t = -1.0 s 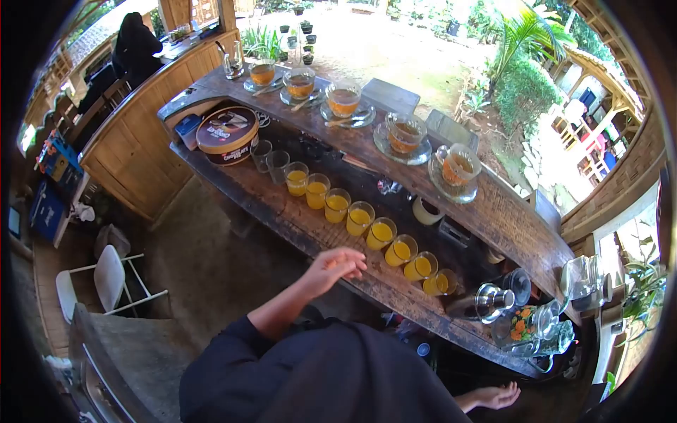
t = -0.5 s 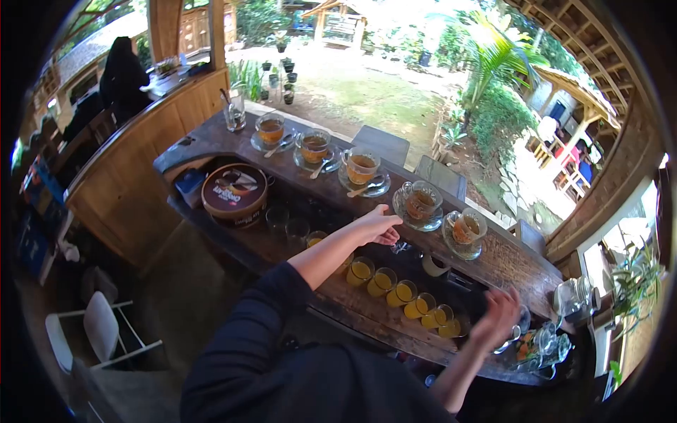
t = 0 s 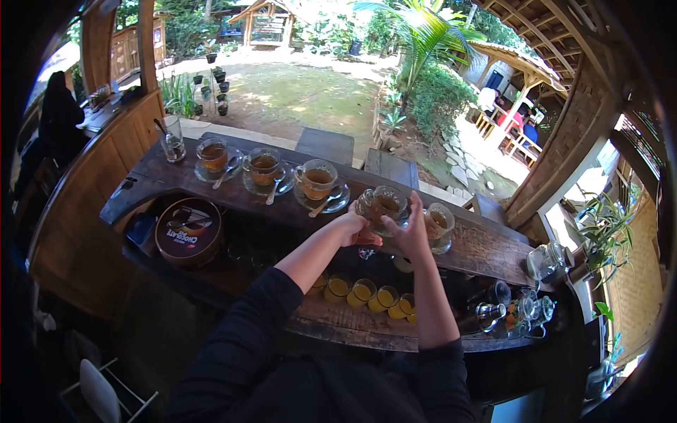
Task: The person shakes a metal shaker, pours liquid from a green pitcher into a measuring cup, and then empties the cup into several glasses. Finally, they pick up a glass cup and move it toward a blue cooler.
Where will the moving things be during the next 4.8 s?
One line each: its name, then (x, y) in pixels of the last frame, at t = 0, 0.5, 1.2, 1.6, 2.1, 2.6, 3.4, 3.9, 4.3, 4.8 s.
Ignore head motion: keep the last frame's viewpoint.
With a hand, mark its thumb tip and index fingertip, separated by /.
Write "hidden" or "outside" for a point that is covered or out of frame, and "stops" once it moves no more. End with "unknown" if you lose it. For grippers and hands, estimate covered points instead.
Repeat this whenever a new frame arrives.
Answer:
glass cup of tea with glass saucer: (385, 209) (375, 218) (288, 295) (165, 392) outside hidden hidden hidden hidden hidden
left hand: (366, 223)/(355, 206) (359, 236)/(346, 213) (281, 328)/(253, 301) (180, 418)/(149, 401) outside unknown
right hand: (388, 218)/(414, 194) (378, 228)/(402, 199) (299, 320)/(293, 270) (185, 413)/(145, 367) unknown

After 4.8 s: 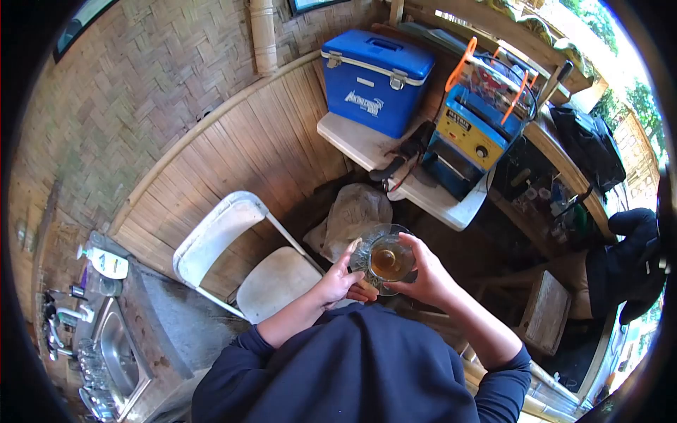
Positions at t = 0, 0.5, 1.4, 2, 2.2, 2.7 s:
glass cup of tea with glass saucer: (386, 259) (371, 155) (371, 131) (373, 134) (372, 130) (363, 106)
left hand: (364, 273)/(357, 244) (356, 175)/(353, 161) (363, 147)/(359, 141) (363, 148)/(355, 140) (358, 142)/(355, 135) (321, 47)/(321, 47)
right hand: (389, 286)/(401, 234) (370, 173)/(381, 142) (372, 140)/(378, 121) (374, 139)/(380, 124) (379, 139)/(387, 122) (403, 82)/(419, 76)

